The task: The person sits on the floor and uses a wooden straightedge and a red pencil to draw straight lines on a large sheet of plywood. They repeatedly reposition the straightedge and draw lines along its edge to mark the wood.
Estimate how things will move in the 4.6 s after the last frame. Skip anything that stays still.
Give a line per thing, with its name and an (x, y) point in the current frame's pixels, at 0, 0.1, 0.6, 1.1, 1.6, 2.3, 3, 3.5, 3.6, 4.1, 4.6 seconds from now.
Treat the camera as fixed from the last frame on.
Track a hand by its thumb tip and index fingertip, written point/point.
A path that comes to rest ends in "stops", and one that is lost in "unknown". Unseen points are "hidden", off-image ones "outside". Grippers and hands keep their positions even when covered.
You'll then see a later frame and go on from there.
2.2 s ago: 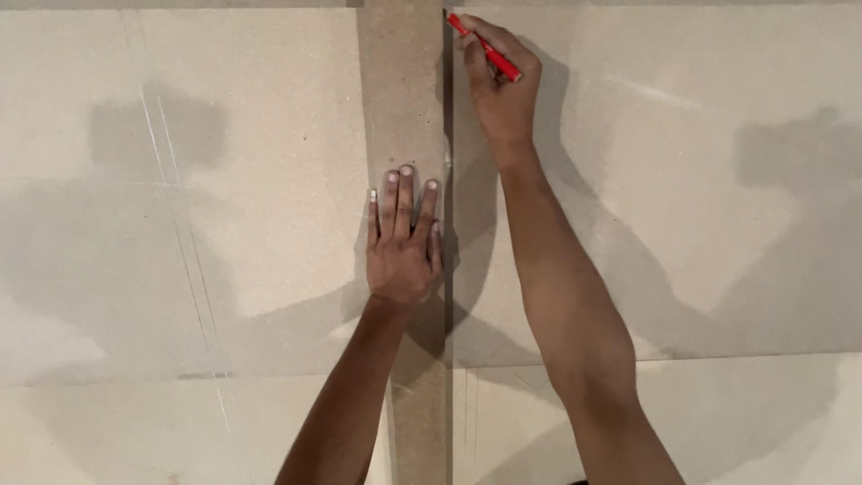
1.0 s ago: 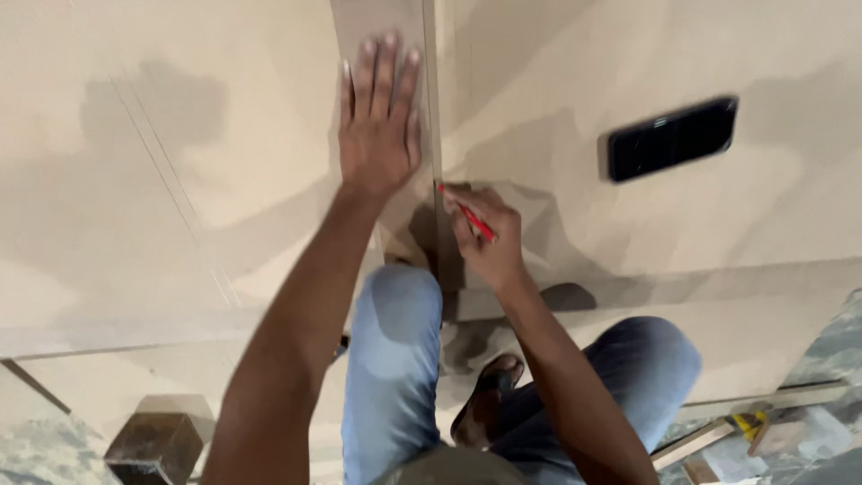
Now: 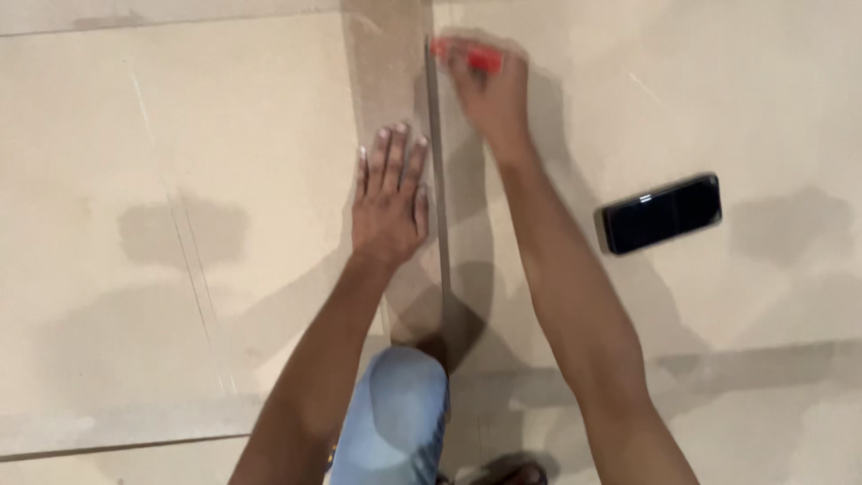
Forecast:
red pencil: (469, 55) outside (472, 386) outside outside (683, 162) outside (632, 388) (606, 408) (587, 400) (594, 412)
long wooden straightedge: (401, 168) (395, 148) (383, 248) (363, 194) (379, 210) outside (376, 191) (526, 208) (540, 213) (541, 216) (532, 276)
black smartphone: (660, 214) (660, 214) (660, 214) (660, 214) (660, 214) (584, 191) (800, 191) (860, 215) stops
left hand: (419, 193)/(417, 142) (418, 191)/(417, 139) (390, 177)/(386, 126) (415, 248)/(400, 228) (423, 344)/(365, 308) (331, 301)/(260, 272) (469, 371)/(408, 354) (553, 345)/(500, 319) (564, 341)/(510, 313) (551, 337)/(504, 302) (498, 348)/(493, 317)
right hand: (455, 61)/(446, 62) outside (455, 371)/(448, 366) (532, 474)/(529, 454) outside (647, 237)/(663, 145) (763, 251)/outside (597, 389)/(617, 373) (574, 407)/(590, 394) (554, 400)/(568, 387) (560, 409)/(573, 394)

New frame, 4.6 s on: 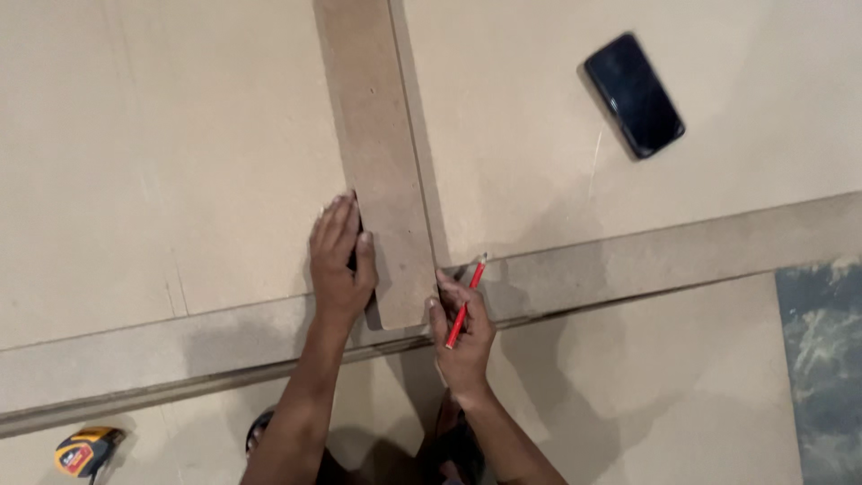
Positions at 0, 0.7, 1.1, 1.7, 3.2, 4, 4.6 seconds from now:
red pencil: (466, 302) (474, 304) (471, 305) (469, 306) (528, 128) outside outside
long wooden straightedge: (381, 155) (387, 193) (387, 196) (385, 203) hidden outside outside
left hand: (364, 234)/(356, 203) (366, 238)/(365, 213) stops
right hand: (434, 303)/(443, 284) (445, 304)/(453, 289) (442, 307)/(448, 293) (440, 308)/(446, 293) (510, 140)/(506, 120) outside outside

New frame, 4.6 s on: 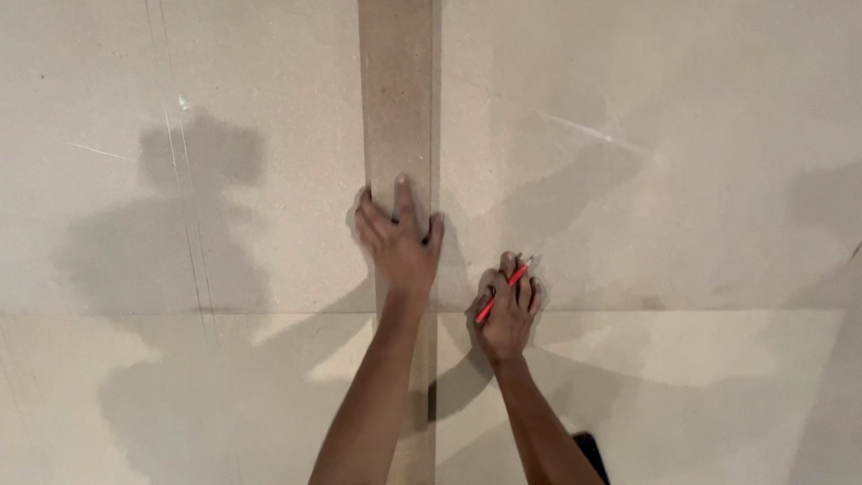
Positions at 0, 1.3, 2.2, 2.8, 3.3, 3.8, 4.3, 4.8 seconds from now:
red pencil: (505, 290) (502, 293) (503, 294) (463, 222) (482, 62) (479, 59) (500, 42) (470, 370)
long wooden straightedge: (401, 216) (407, 193) (402, 202) (393, 187) (407, 152) (409, 152) (415, 224) (417, 278)
left hand: (437, 231)/(400, 193) (438, 208)/(408, 168) (427, 201)/(409, 166) (414, 198)/(407, 157) (427, 207)/(427, 167) (428, 211)/(429, 170) (432, 200)/(435, 158) (429, 195)/(434, 157)
right hand: (488, 293)/(493, 274) (487, 293)/(493, 273) (485, 297)/(490, 276) (452, 229)/(454, 200) (470, 57)/(468, 45) (471, 61)/(463, 40) (478, 36)/(472, 38) (465, 364)/(455, 348)

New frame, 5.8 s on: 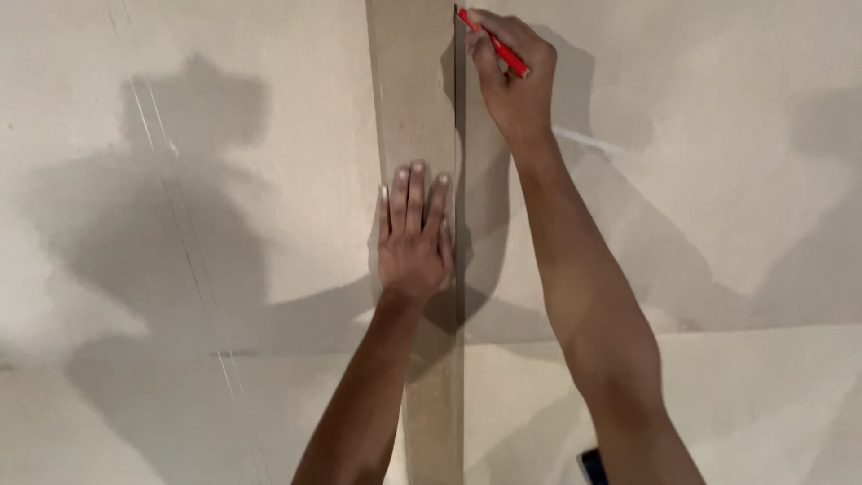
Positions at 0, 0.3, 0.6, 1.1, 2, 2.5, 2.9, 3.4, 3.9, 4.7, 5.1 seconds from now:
red pencil: (493, 43) (465, 256) (458, 376) (458, 467) outside (465, 278) (473, 197) outside (453, 423) outside outside
long wooden straightedge: (422, 242) (405, 297) (393, 318) (396, 387) (403, 393) (396, 347) (391, 333) (407, 390) (392, 385) (383, 135) (374, 155)
left hand: (442, 221)/(442, 175) (416, 155)/(406, 111) (410, 189)/(397, 142) (410, 313)/(407, 273) (412, 319)/(406, 283) (410, 314)/(412, 269) (411, 302)/(411, 257) (420, 315)/(417, 277) (414, 287)/(412, 238) (413, 282)/(409, 243) (409, 282)/(402, 241)
right hand: (481, 38)/(472, 15) (455, 249)/(446, 227) (446, 356)/(438, 337) (449, 458)/(438, 440) outside (453, 280)/(445, 266) (458, 189)/(454, 198) outside (446, 425)/(436, 409) outside outside

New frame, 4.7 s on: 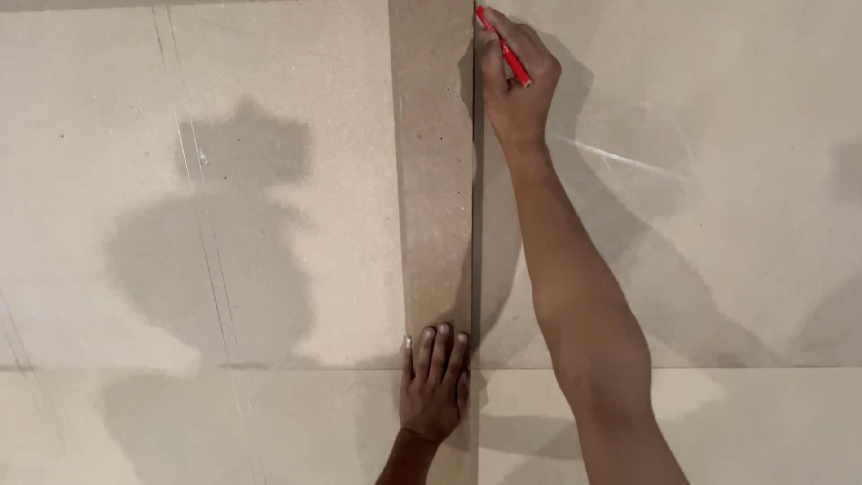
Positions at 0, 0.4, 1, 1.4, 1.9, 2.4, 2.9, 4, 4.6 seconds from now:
red pencil: (504, 47) (501, 49) outside outside outside outside outside outside outside
long wooden straightedge: (436, 236) (428, 254) (419, 425) outside outside (477, 464) (497, 418) (503, 408) (493, 440)
right hand: (496, 41)/(487, 10) (481, 30)/(481, 37) outside outside outside outside outside outside outside

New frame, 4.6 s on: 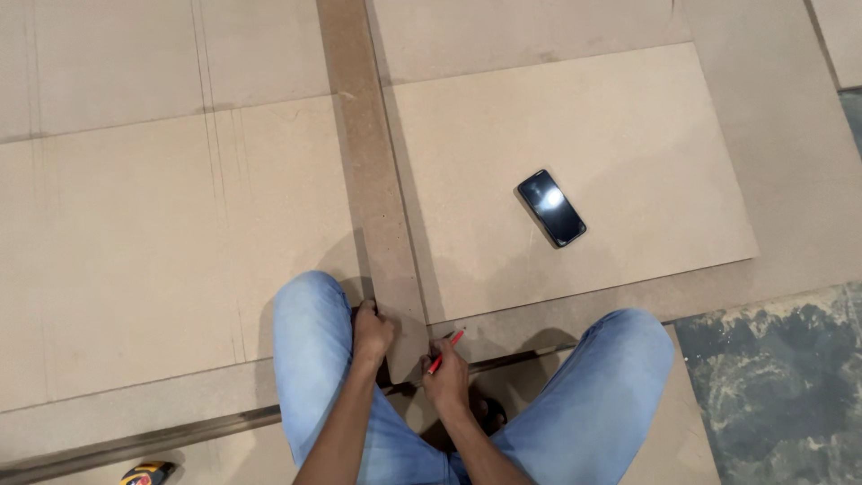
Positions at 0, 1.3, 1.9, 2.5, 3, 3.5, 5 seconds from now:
red pencil: (446, 352) (455, 347) (461, 335) (458, 339) (461, 338) (461, 343) (469, 332)
long wooden straightedge: (372, 175) (387, 216) (394, 249) (396, 256) (398, 260) (403, 265) (404, 254)
left hand: (386, 319)/(379, 302) (376, 311)/(377, 287) (380, 305)/(375, 292) (389, 313)/(384, 298) (392, 314)/(386, 307) (395, 319)/(387, 310) (391, 278)/(382, 254)
right hand: (426, 356)/(433, 345) (434, 350)/(439, 331) (434, 333)/(441, 323) (433, 339)/(440, 328) (436, 335)/(443, 326) (439, 338)/(445, 329) (453, 328)/(457, 316)

